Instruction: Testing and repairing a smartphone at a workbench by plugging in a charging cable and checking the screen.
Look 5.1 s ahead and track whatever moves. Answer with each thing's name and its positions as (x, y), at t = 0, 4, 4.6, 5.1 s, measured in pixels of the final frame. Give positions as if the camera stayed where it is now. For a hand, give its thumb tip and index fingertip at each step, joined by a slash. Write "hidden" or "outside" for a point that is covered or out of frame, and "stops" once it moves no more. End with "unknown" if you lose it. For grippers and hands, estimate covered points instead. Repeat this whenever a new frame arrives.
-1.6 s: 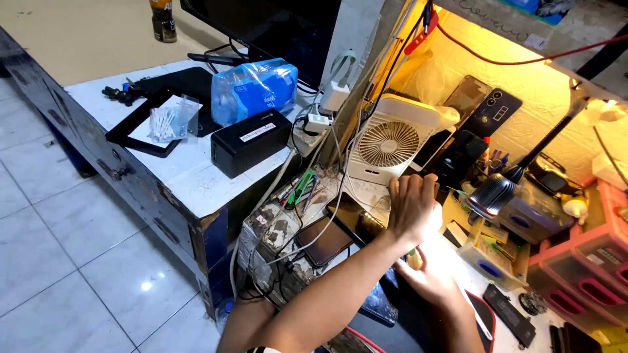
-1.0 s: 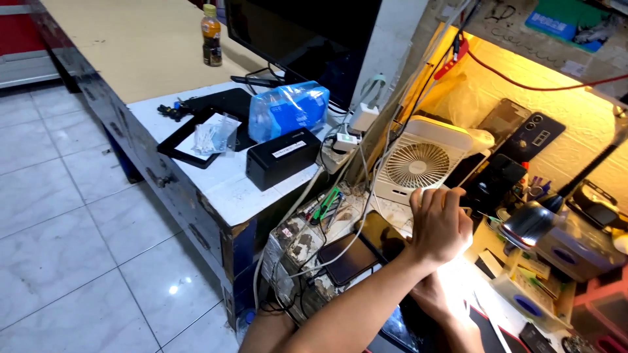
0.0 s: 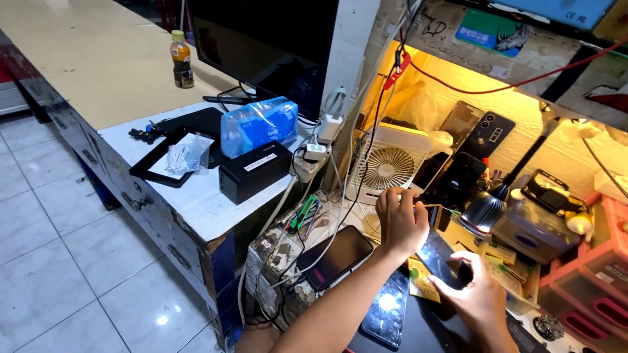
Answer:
black smartphone with cracked screen: (440, 263) (424, 228) stops
left hand: (417, 203)/(416, 199) (403, 193)/(436, 192) stops

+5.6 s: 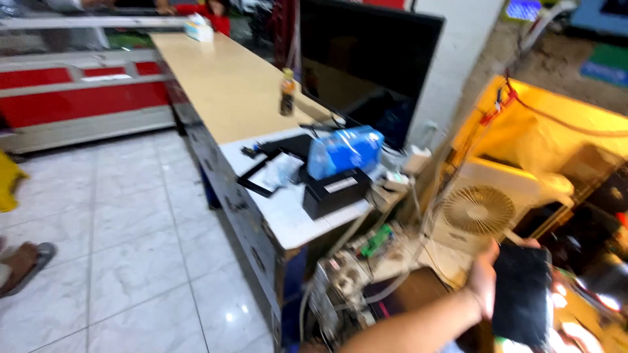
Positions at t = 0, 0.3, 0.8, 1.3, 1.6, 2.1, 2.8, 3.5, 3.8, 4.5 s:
black smartphone with cracked screen: (521, 294) (522, 297) (521, 298) (524, 306) (526, 310) (527, 310) (529, 308) (528, 309) (531, 310) (527, 299)
left hand: (493, 234)/(536, 244) (501, 242)/(540, 248) (492, 247)/(531, 257) (488, 241)/(534, 259) (493, 247)/(536, 273) (496, 247)/(531, 277) (498, 244)/(546, 281) (495, 245)/(558, 292) (495, 245)/(553, 283) (503, 243)/(552, 262)
right hand: (534, 345)/(533, 318) outside/(561, 340) outside/(563, 343) outside/(568, 345) outside outside outside outside outside (561, 350)/(551, 338)

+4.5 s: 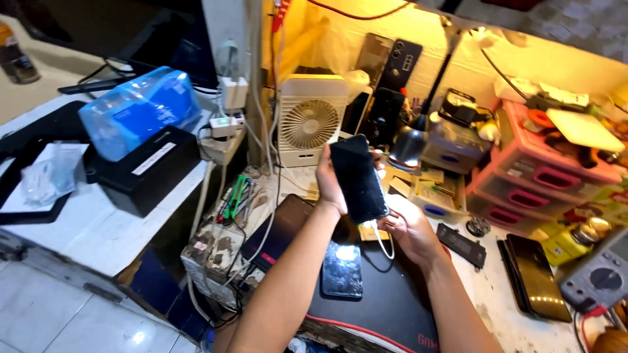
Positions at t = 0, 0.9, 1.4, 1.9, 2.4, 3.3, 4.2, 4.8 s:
left hand: (329, 143)/(364, 142) (342, 146)/(370, 143) (339, 150)/(363, 146) (344, 149)/(362, 147) (345, 151)/(363, 149) (348, 148)/(361, 143) (338, 149)/(360, 153) (343, 149)/(367, 156)
right hand: (388, 203)/(381, 198) (390, 190)/(376, 187) (387, 202)/(373, 190) (384, 214)/(374, 198) stops

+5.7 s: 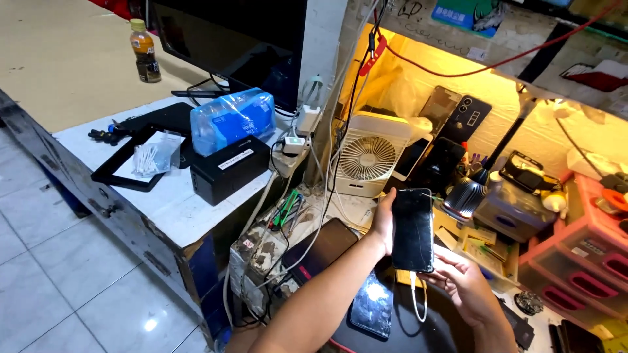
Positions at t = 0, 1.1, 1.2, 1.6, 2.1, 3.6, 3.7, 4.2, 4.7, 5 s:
black smartphone with cracked screen: (413, 230) (420, 236) (419, 237) (417, 229) (417, 224) (425, 223) (429, 222) (433, 224) stops
white charging cable: (419, 315) (437, 311) (449, 313) (550, 323) (550, 323) (550, 323) (550, 323) (550, 323) hidden hidden
left hand: (393, 187)/(421, 207) (413, 190)/(402, 191) (412, 194)/(415, 195) (413, 200)/(424, 208) (403, 183)/(439, 190) (408, 180)/(411, 193) (411, 183)/(416, 193) (425, 192)/(439, 194) (425, 193)/(441, 195) (423, 197)/(441, 202)
right hand: (435, 265)/(425, 251) (437, 251)/(427, 248) (432, 244)/(421, 243) (420, 251)/(418, 255) (415, 254)/(416, 244) (449, 250)/(446, 236) (454, 246)/(449, 234) (451, 244)/(447, 236) (452, 244)/(448, 239) (451, 241)/(452, 230)

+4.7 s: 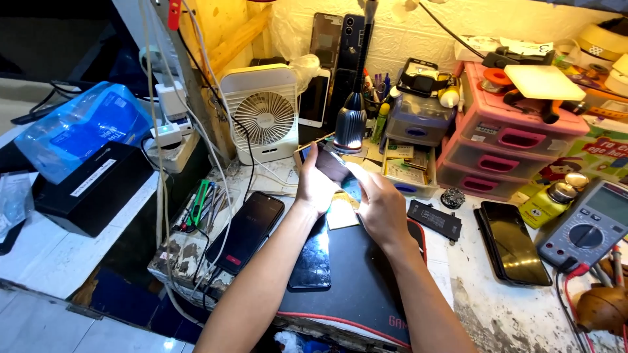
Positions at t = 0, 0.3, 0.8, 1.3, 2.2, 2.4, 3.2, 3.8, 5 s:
black smartphone with cracked screen: (339, 171) (341, 172) (349, 176) (346, 176) (343, 168) (340, 169) (346, 171) (352, 172) (352, 171)
left hand: (317, 143)/(337, 137) (322, 145)/(343, 143) (328, 148)/(343, 142) (329, 146)/(343, 150) (308, 142)/(323, 146) (313, 144)/(322, 145) (319, 144)/(324, 142) (321, 155)/(330, 150) (319, 153)/(328, 150)
right hand: (360, 182)/(357, 178) (355, 181)/(355, 169) (369, 182)/(364, 160) (363, 180)/(356, 155) (355, 202)/(372, 155) (350, 202)/(369, 158) (363, 201)/(378, 156) (370, 204)/(381, 157) (376, 202)/(384, 157)

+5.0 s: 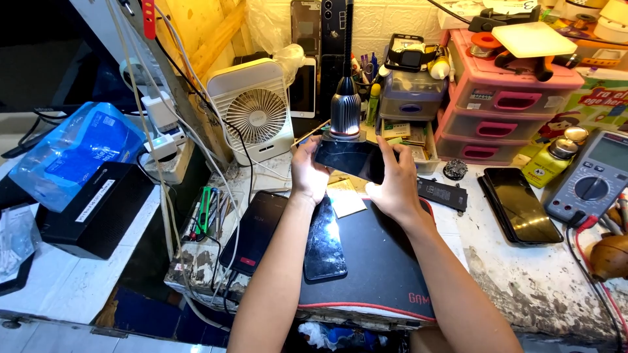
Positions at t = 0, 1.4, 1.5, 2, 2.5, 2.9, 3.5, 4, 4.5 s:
black smartphone with cracked screen: (350, 159) (320, 163) (316, 164) stops
left hand: (315, 145)/(323, 141) (303, 145)/(292, 143) (299, 145)/(285, 142) (289, 151)/(277, 141) (285, 151)/(275, 145) (284, 153)/(274, 146) (290, 147)/(285, 141) (287, 144)/(286, 140) (295, 142)/(294, 145)
right hand: (378, 186)/(380, 140) (342, 185)/(347, 172) (341, 189)/(341, 191) (339, 193)/(347, 207) (341, 191)/(349, 205) (343, 192)/(350, 206) (341, 193)/(353, 205) (342, 192)/(348, 199) (352, 181)/(350, 183)

